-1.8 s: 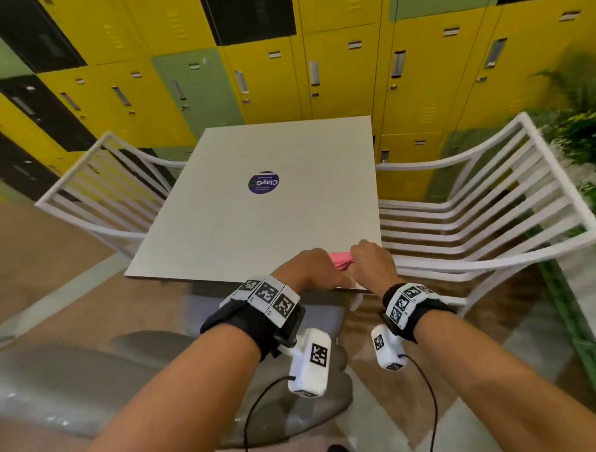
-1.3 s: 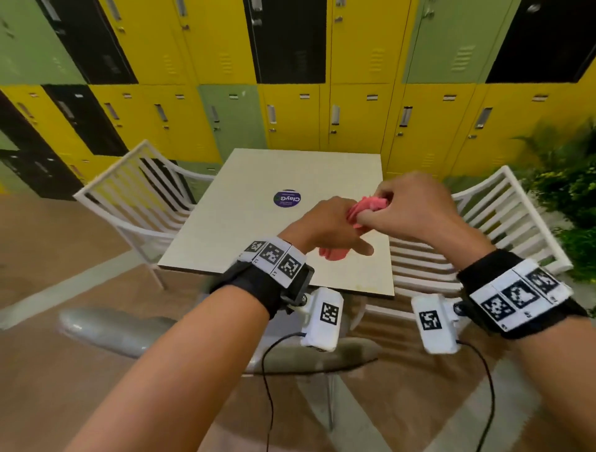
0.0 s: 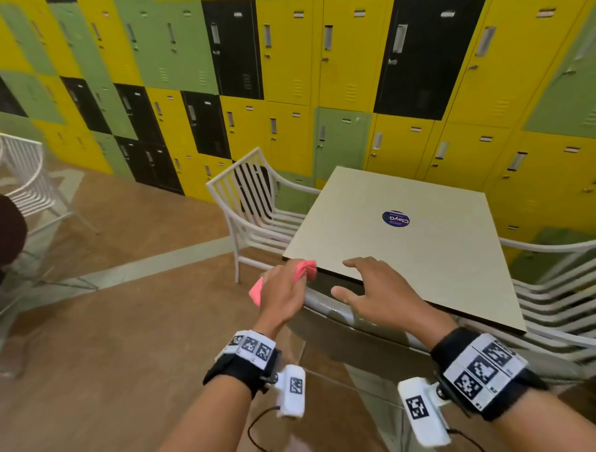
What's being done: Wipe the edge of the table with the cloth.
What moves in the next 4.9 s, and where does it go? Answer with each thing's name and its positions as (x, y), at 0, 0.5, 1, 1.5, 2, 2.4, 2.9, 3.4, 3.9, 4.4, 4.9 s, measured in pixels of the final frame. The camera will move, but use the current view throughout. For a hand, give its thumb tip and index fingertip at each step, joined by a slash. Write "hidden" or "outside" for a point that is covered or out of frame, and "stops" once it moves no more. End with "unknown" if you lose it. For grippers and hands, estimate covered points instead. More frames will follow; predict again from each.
pink cloth: (291, 277) (278, 245) (344, 279) (352, 317) (341, 292) (379, 289) (410, 323) (315, 278) (341, 270) (503, 358) (464, 330)
left hand: (305, 270)/(316, 266) (282, 239)/(287, 237) (342, 277)/(352, 268) (378, 313)/(388, 300) (354, 286)/(357, 279) (382, 284)/(403, 280) (424, 326)/(433, 307) (326, 274)/(330, 279) (351, 266)/(352, 258) (532, 353)/(537, 332) (478, 320)/(474, 314)
right hand: (332, 287)/(343, 258) (366, 291)/(378, 266) (368, 282)/(380, 259) (389, 301)/(403, 275) (425, 319)/(433, 295) (452, 306)/(455, 287) (435, 323)/(443, 298) (430, 335)/(437, 305) (479, 360)/(490, 318) (582, 379)/(584, 339) outside

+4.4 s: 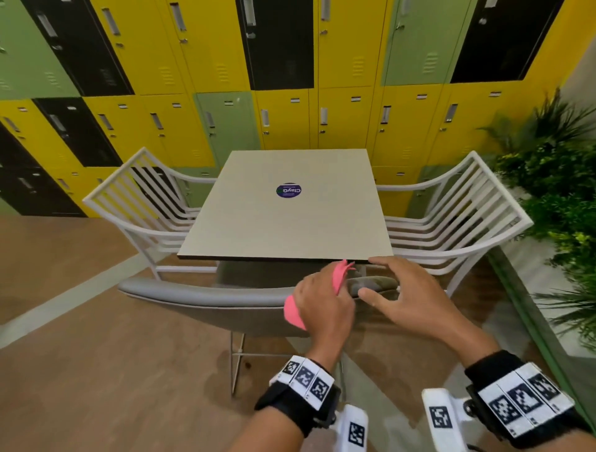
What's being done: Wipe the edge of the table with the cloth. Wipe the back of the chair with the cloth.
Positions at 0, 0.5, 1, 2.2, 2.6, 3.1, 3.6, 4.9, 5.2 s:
pink cloth: (321, 292) (290, 278) (382, 296) (371, 291) (335, 296) (256, 311) (237, 319) (219, 319) (193, 318)
left hand: (341, 281)/(343, 262) (298, 267)/(300, 262) (430, 293)/(434, 285) (386, 304)/(393, 289) (348, 306)/(357, 297) (256, 318)/(266, 306) (230, 334)/(246, 305) (223, 336)/(226, 306) (193, 338)/(199, 307)
right hand: (358, 291)/(368, 257) (406, 275)/(404, 258) (443, 263)/(438, 250) (426, 262)/(420, 255) (378, 265)/(380, 254) (319, 296)/(322, 275) (258, 310)/(261, 281) (275, 312)/(274, 278) (248, 311)/(251, 283)

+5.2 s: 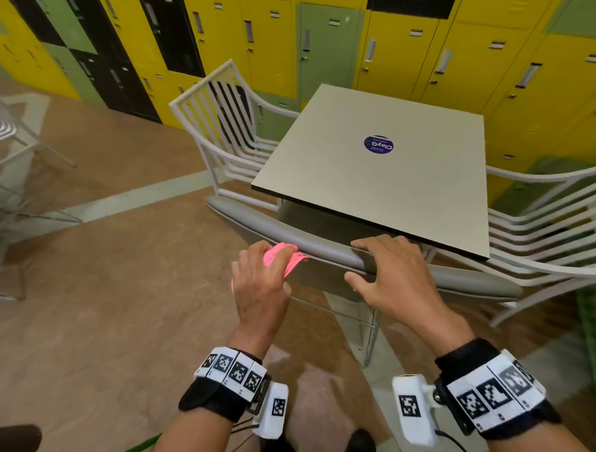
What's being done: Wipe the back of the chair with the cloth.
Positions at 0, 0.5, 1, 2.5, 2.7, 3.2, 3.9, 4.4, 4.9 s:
pink cloth: (281, 258) (245, 240) (242, 242) (201, 212) (214, 222) (255, 245) (286, 264) (314, 274) (398, 305)
left hand: (277, 278)/(290, 249) (239, 259)/(251, 234) (235, 259)/(248, 230) (198, 213)/(203, 198) (210, 227)/(214, 212) (249, 259)/(253, 231) (277, 277)/(292, 249) (302, 280)/(312, 260) (387, 315)/(396, 288)
right hand: (347, 272)/(354, 242) (276, 240)/(289, 220) (269, 241)/(279, 221) (229, 228)/(249, 204) (251, 234)/(271, 206) (282, 251)/(295, 220) (327, 261)/(342, 226) (333, 269)/(341, 233) (406, 294)/(416, 258)

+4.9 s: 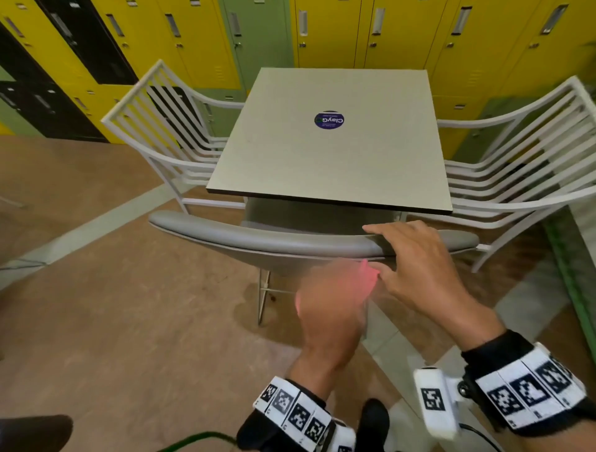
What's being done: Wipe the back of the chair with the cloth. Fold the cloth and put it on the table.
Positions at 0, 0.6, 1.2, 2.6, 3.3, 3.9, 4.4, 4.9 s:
pink cloth: (359, 282) (324, 270) (389, 277) (490, 265) (367, 222) (266, 218) (342, 224) (430, 167)
left hand: (350, 295)/(354, 266) (319, 291)/(315, 256) (378, 298)/(381, 264) (510, 256)/(511, 252) (374, 226)/(378, 234) (262, 226)/(266, 223) (394, 193)/(371, 217) (406, 166)/(410, 164)
right hand: (366, 269)/(369, 231) (379, 262)/(382, 226) (387, 266)/(385, 235) (533, 280)/(524, 241) (486, 240)/(480, 224) (302, 239)/(311, 204) (371, 197)/(369, 183) (457, 162)/(459, 154)

